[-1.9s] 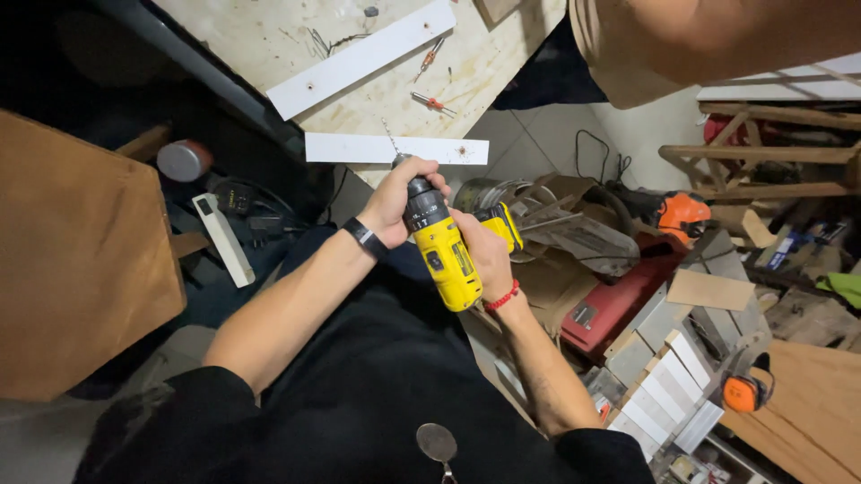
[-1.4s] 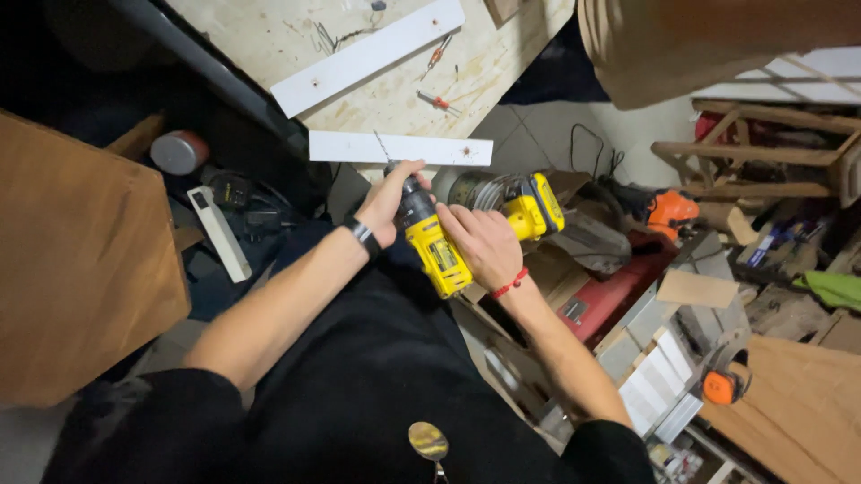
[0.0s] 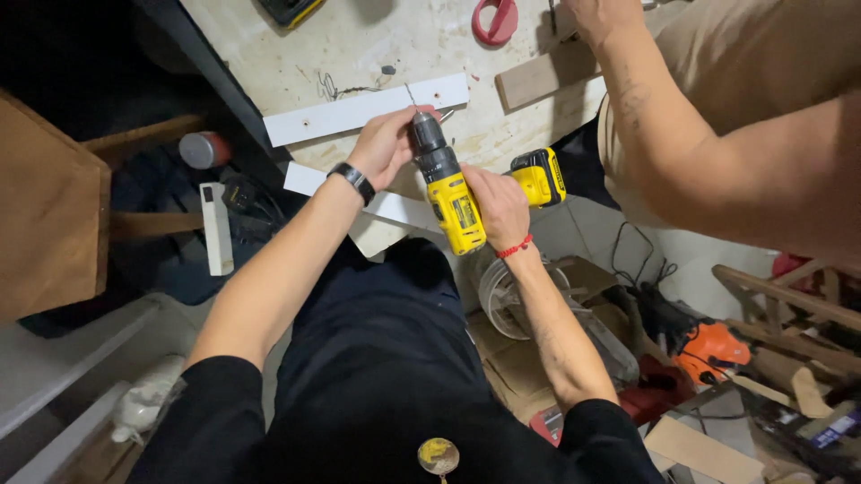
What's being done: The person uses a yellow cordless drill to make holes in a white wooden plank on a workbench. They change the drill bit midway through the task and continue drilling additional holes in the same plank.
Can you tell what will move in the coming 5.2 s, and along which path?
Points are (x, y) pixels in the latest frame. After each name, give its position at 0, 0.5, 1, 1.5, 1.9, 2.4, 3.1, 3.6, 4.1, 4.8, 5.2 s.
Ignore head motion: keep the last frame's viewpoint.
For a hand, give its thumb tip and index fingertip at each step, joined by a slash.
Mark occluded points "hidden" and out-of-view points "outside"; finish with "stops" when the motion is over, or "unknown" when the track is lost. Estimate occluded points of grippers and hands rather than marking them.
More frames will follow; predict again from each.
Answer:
yellow cordless drill: (453, 202) (445, 203) (486, 239) (502, 243) (501, 250) (510, 273) (497, 310) (480, 312) (490, 309) (490, 324) (495, 327)
thin metal drill bit: (410, 95) (400, 89) (432, 31) hidden hidden hidden hidden hidden hidden hidden hidden
countersink bit with orange collar: (445, 116) (445, 116) (445, 116) (445, 116) (445, 116) (450, 153) (406, 188) (374, 192) (364, 184) (374, 214) (374, 218)
left hand: (415, 105)/(429, 109) (404, 88)/(408, 88) (417, 36)/(411, 35) (418, 57)/(405, 48) (432, 150)/(415, 130) (445, 151)/(453, 150) (404, 180)/(402, 182) (371, 184)/(375, 180) (367, 191)/(379, 213) (373, 213)/(374, 203) (371, 214)/(383, 212)
right hand: (460, 191)/(458, 167) (453, 191)/(455, 167) (486, 230)/(501, 207) (496, 236)/(515, 213) (494, 244)/(513, 222) (500, 272)/(519, 249) (484, 311)/(500, 273) (473, 327)/(474, 284) (465, 326)/(472, 284) (465, 326)/(477, 288) (479, 338)/(482, 297)

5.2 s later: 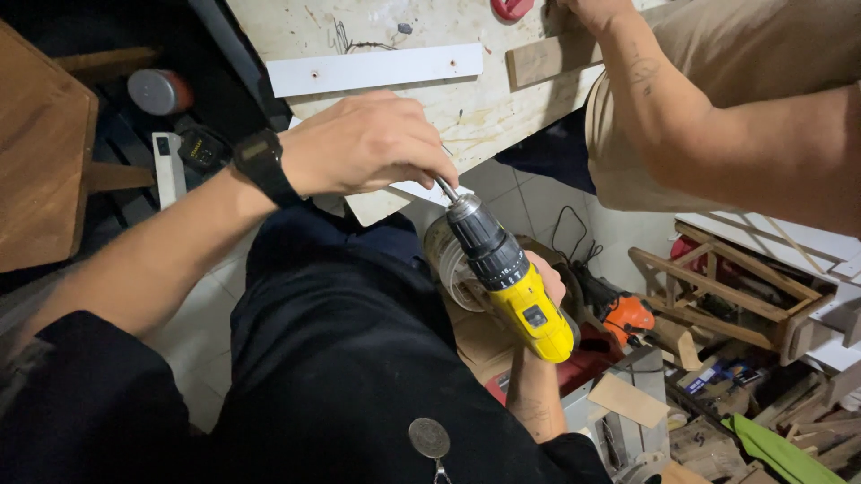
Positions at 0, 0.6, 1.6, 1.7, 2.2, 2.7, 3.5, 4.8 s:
yellow cordless drill: (521, 296) (585, 325) (609, 331) (607, 331) (605, 328) (596, 328) (599, 328) (614, 329)
countersink bit with orange collar: (443, 184) (488, 259) (518, 288) (525, 277) (520, 296) (509, 300) (495, 370) (537, 321)
left hand: (435, 181)/(451, 179) (447, 227)/(466, 248) (504, 283)/(492, 297) (525, 288)/(518, 279) (510, 262)/(468, 285) (503, 300)/(494, 284) (489, 401)/(479, 385) (549, 361)/(576, 337)
right hand: (502, 306)/(509, 267) (524, 295)/(529, 265) (560, 307)/(562, 289) (560, 305)/(561, 288) (555, 287)/(554, 274) (564, 321)/(557, 310) (580, 327)/(561, 307) (568, 329)/(565, 300)

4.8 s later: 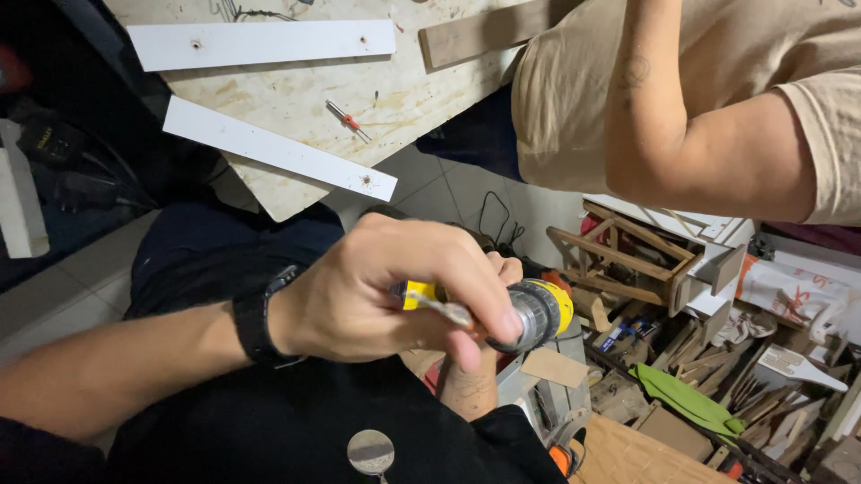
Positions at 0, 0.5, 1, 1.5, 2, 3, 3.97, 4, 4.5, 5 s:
yellow cordless drill: (538, 311) (534, 310) (523, 307) (495, 285) (486, 275) (437, 242) (357, 287) (364, 290) (452, 318) (438, 318)
countersink bit with orange collar: (460, 317) (466, 323) (453, 304) (416, 218) (425, 135) (331, 87) (284, 176) (292, 178) (402, 233) (415, 234)
left hand: (475, 360)/(502, 329) (486, 346)/(501, 322) (465, 337)/(474, 298) (482, 317)/(478, 208) (499, 226)/(519, 161) (405, 150)/(386, 163) (323, 195)/(332, 201) (330, 200)/(338, 205) (444, 258)/(442, 266) (323, 202)/(335, 161)
right hand: (495, 315)/(490, 286) (452, 267)/(448, 237) (436, 256)/(435, 227) (426, 256)/(428, 224) (389, 266)/(399, 215) (384, 285)/(370, 231) (310, 299)/(329, 276) (322, 300)/(353, 273) (410, 338)/(412, 324) (431, 341)/(421, 313)

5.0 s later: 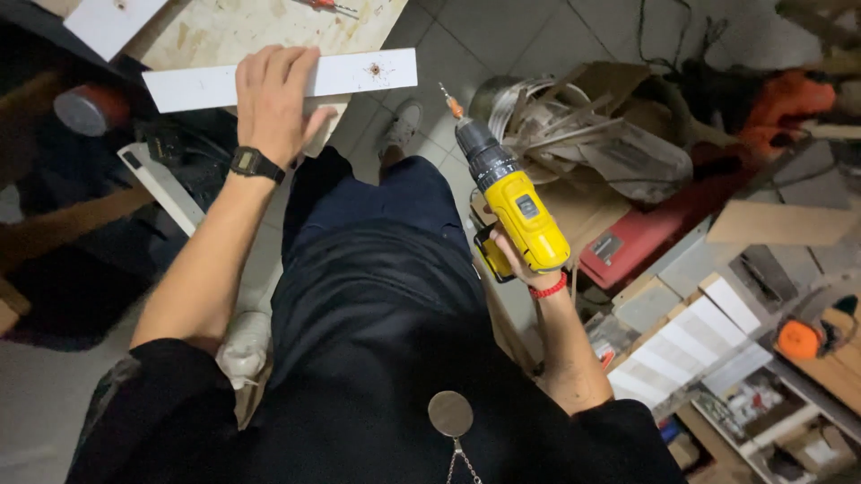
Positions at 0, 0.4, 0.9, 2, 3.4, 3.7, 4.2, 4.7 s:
yellow cordless drill: (515, 204) (502, 224) (475, 216) (458, 177) (451, 175) stops
countersink bit with orange collar: (453, 105) (453, 120) (422, 125) (389, 109) (384, 107) stops
white wooden plank: (281, 79) (300, 78) (289, 77) stops
left hand: (334, 109)/(313, 53) (340, 107)/(341, 63) (341, 116)/(337, 61) (351, 109)/(339, 70) stops
right hand: (509, 236)/(494, 203) (470, 247)/(475, 220) (450, 253)/(460, 225) (442, 225)/(452, 188) (436, 220)/(444, 181) stops

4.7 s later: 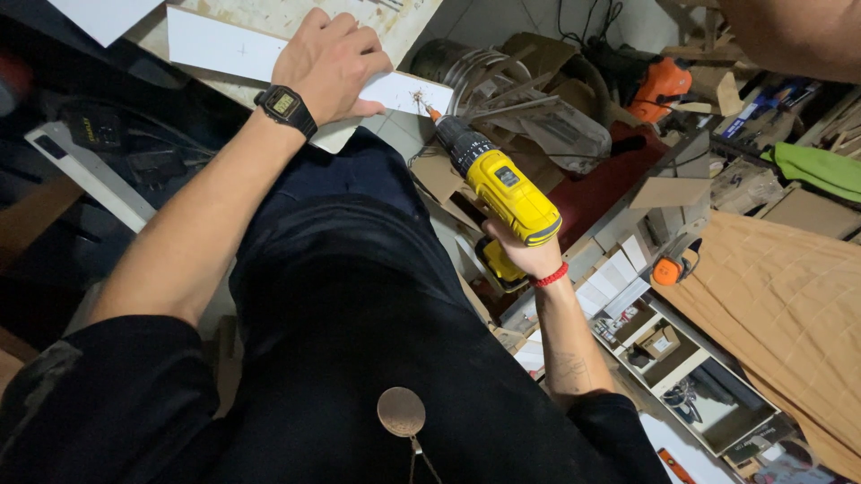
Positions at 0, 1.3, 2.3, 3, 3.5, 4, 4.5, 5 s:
yellow cordless drill: (499, 183) (492, 160) (493, 157) (491, 161) (487, 169) (494, 162) stops
countersink bit with orange collar: (432, 113) (423, 104) (422, 96) (422, 97) (423, 100) (426, 95) stops
white wooden plank: (309, 67) (311, 54) (308, 52) (306, 54) (310, 57) (310, 50) stops
left hand: (381, 108)/(373, 68) (349, 84)/(387, 64) (340, 68)/(383, 58) (345, 69)/(385, 60) (350, 77)/(387, 61) (347, 86)/(385, 58) (344, 72)/(384, 55) (343, 67)/(383, 54)
right hand: (488, 223)/(494, 185) (486, 207)/(480, 174) (490, 201)/(488, 177) (486, 203)/(484, 178) (484, 212)/(486, 172) (488, 206)/(482, 171) (481, 204)/(476, 164) (479, 204)/(476, 170)

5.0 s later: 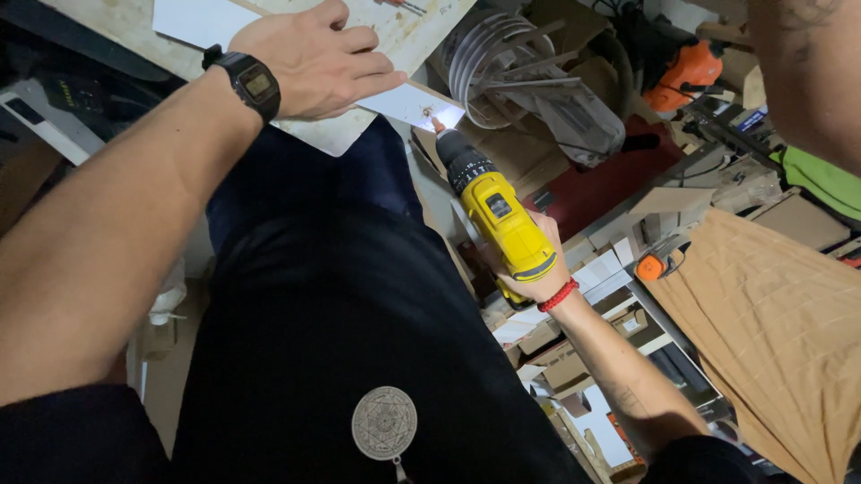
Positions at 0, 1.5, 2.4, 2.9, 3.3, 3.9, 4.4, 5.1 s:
left hand: (353, 83)/(397, 72) (354, 75)/(401, 74) (355, 103)/(396, 72) (353, 105)/(399, 70) (353, 101)/(395, 69) (352, 95)/(395, 67) stops
right hand: (479, 253)/(480, 216) (470, 236)/(473, 198) (477, 248)/(487, 207) (478, 248)/(485, 211) (469, 248)/(476, 211) (479, 236)/(485, 197) stops

